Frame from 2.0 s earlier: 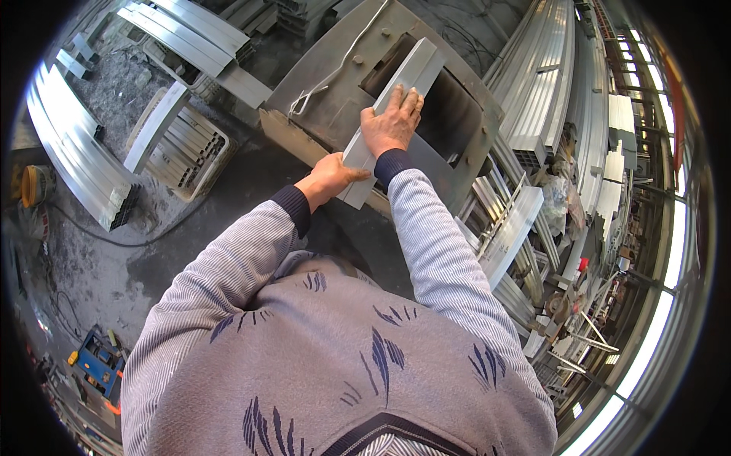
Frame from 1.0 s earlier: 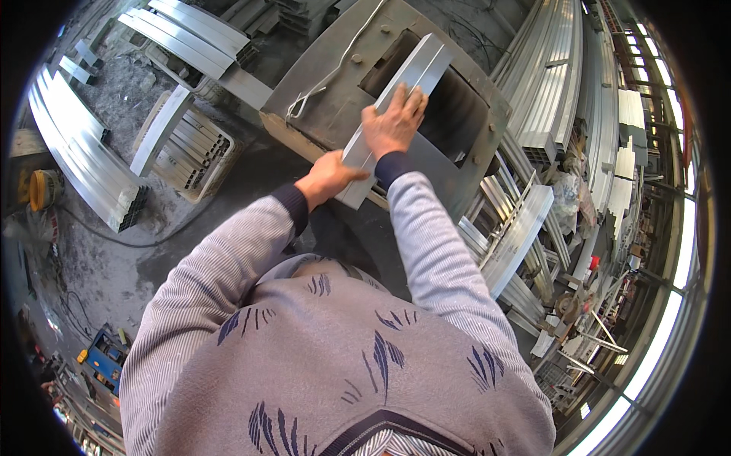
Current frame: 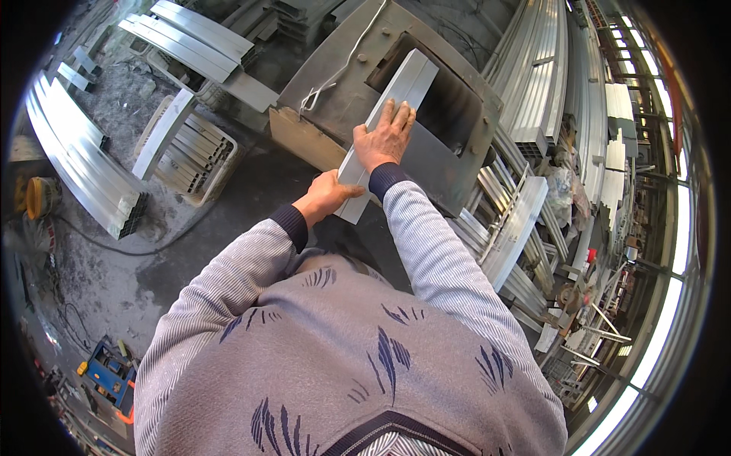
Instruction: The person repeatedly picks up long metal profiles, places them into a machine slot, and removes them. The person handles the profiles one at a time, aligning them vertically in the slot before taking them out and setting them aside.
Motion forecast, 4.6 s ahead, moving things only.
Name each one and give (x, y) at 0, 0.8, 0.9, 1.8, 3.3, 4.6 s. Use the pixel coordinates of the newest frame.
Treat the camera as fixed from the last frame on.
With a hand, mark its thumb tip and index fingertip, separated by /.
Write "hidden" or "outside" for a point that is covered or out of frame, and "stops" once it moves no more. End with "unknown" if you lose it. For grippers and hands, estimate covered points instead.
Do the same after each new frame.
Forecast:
short aluminum profile: (386, 131) (399, 121) (403, 118) (380, 110) (381, 94) (420, 79)
left hand: (361, 190)/(356, 185) (377, 175)/(382, 179) (381, 171)/(376, 170) (354, 189)/(325, 152) (349, 176)/(321, 135) (390, 138)/(370, 102)
right hand: (364, 126)/(393, 101) (398, 115)/(416, 98) (403, 111)/(421, 95) (349, 115)/(379, 88) (347, 101)/(378, 78) (395, 74)/(422, 60)

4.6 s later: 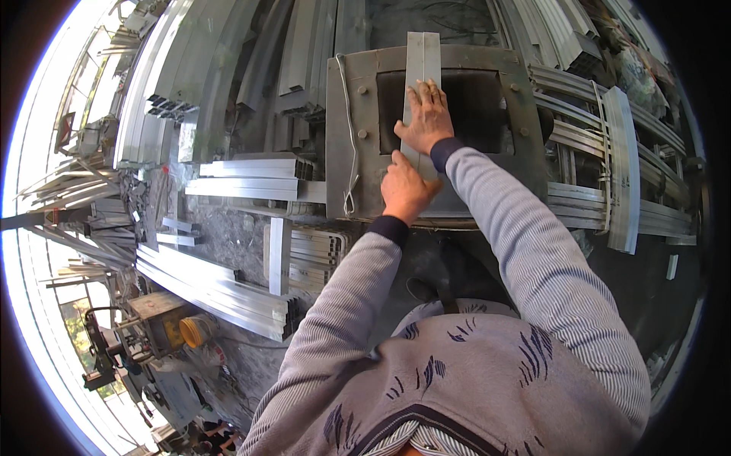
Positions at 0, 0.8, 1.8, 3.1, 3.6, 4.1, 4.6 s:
short aluminum profile: (423, 108) (419, 168) (414, 184) (345, 297) (334, 326) (342, 330) (327, 328)
left hand: (438, 183)/(400, 163) (437, 250)/(398, 231) (429, 266)/(393, 247) (329, 359)/(378, 342) (337, 376)/(376, 349) (371, 370)/(374, 350) (359, 360)/(348, 340)
right hand: (400, 121)/(411, 87) (400, 192)/(407, 155) unknown

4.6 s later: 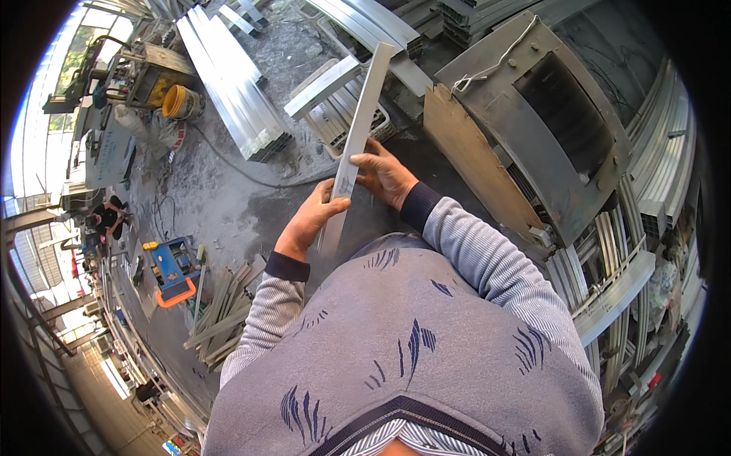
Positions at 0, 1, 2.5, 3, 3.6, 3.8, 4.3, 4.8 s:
short aluminum profile: (356, 146) (330, 79) (320, 84) stops
left hand: (349, 203)/(343, 184) (307, 112)/(301, 94) (335, 165)/(330, 156) (343, 195)/(339, 190) (372, 202)/(369, 195) (374, 230)/(370, 224) (366, 244)/(360, 241) (413, 290)/(403, 280)
right hand: (355, 156)/(349, 139) (531, 156)/(547, 149) (490, 137)/(512, 127) (475, 120)/(497, 110) (503, 337)/(506, 338) (489, 359)/(489, 360) (576, 327)/(582, 336) (586, 304)/(589, 314)

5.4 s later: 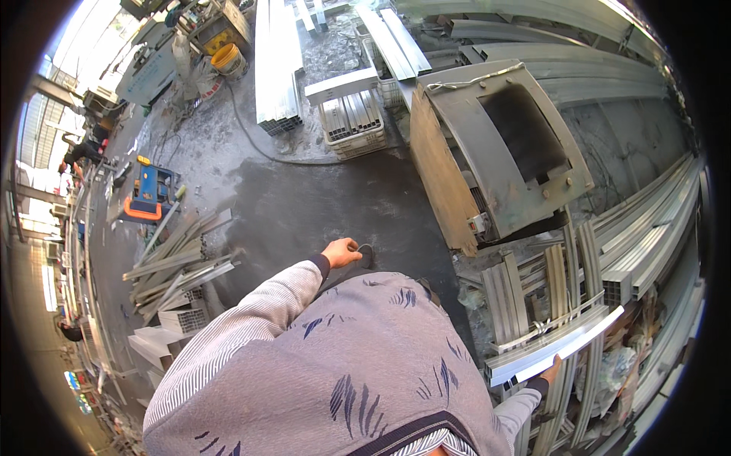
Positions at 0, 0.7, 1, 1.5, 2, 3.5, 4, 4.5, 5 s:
long aluminum profile: (568, 345) (556, 176) (513, 168) (496, 164) (505, 161) (481, 166) (453, 155) (506, 143) (505, 125)
left hand: (360, 256)/(355, 246) (429, 225)/(431, 202) (403, 210)/(401, 188) (413, 212)/(410, 200) (451, 193)/(445, 195) (411, 196)/(413, 198) (378, 191)/(383, 194) (440, 168)/(440, 176) (449, 153)/(448, 157)
right hand: (559, 352)/(552, 350) (507, 185)/(518, 186) (466, 171)/(483, 175) (463, 165)/(479, 171) (489, 158)/(521, 169) (473, 155)/(503, 153) (436, 149)/(469, 143) (488, 135)/(516, 133) (491, 118)/(516, 117)

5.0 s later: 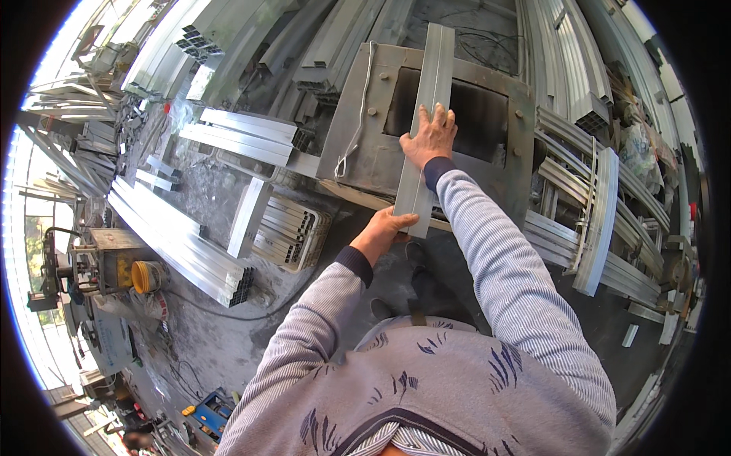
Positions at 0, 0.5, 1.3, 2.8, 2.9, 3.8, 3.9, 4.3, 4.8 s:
long aluminum profile: (426, 128) (416, 170) (388, 224) (419, 169) (418, 175) (411, 174) (415, 150) (434, 100) (414, 153)
left hand: (416, 214)/(416, 213) (395, 270)/(396, 265) (365, 324)/(369, 317) (419, 270)/(389, 247) (417, 275)/(388, 252) (390, 289)/(365, 269) (398, 263)/(371, 242) (427, 186)/(395, 165) (400, 269)/(372, 249)
right hand: (408, 135)/(425, 108) (392, 191)/(412, 158) (363, 254)/(383, 220) (406, 181)/(423, 150) (405, 187)/(422, 156) (379, 218)/(398, 185) (386, 187)/(405, 155) (412, 109)/(430, 84) (386, 192)/(404, 159)

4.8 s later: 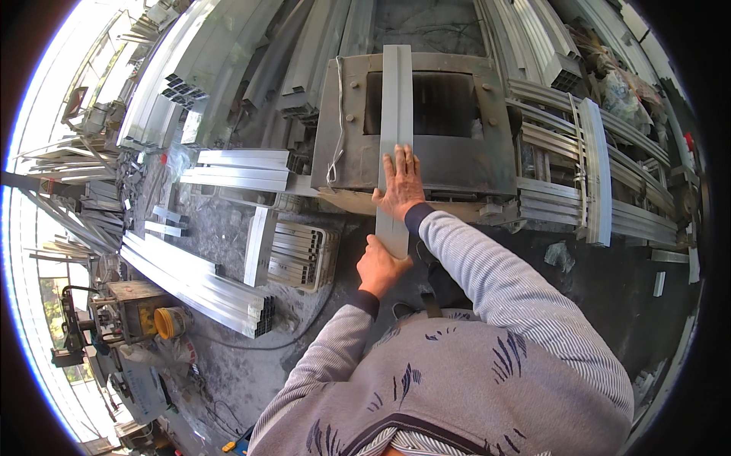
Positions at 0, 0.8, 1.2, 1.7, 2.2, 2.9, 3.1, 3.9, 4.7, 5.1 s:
long aluminum profile: (396, 146) (393, 229) (391, 243) (398, 246) (402, 209) (398, 108) (396, 131) (389, 211) (387, 104) (382, 155)
left hand: (408, 259)/(377, 246) (393, 328)/(363, 313) (394, 336)/(361, 323) (386, 329)/(372, 314) (398, 303)/(400, 297) (403, 178)/(409, 182) (401, 217)/(405, 216) (389, 307)/(392, 302) (390, 167)/(394, 175) (385, 248)/(389, 246)
right hand: (379, 189)/(388, 154) (369, 267)/(383, 232) (392, 258)/(415, 235) (380, 273)/(398, 260) (384, 254)/(408, 238) (384, 132)/(407, 100) (383, 167)/(405, 131) (372, 260)/(397, 223) (372, 122)/(397, 95) (367, 198)/(389, 159)

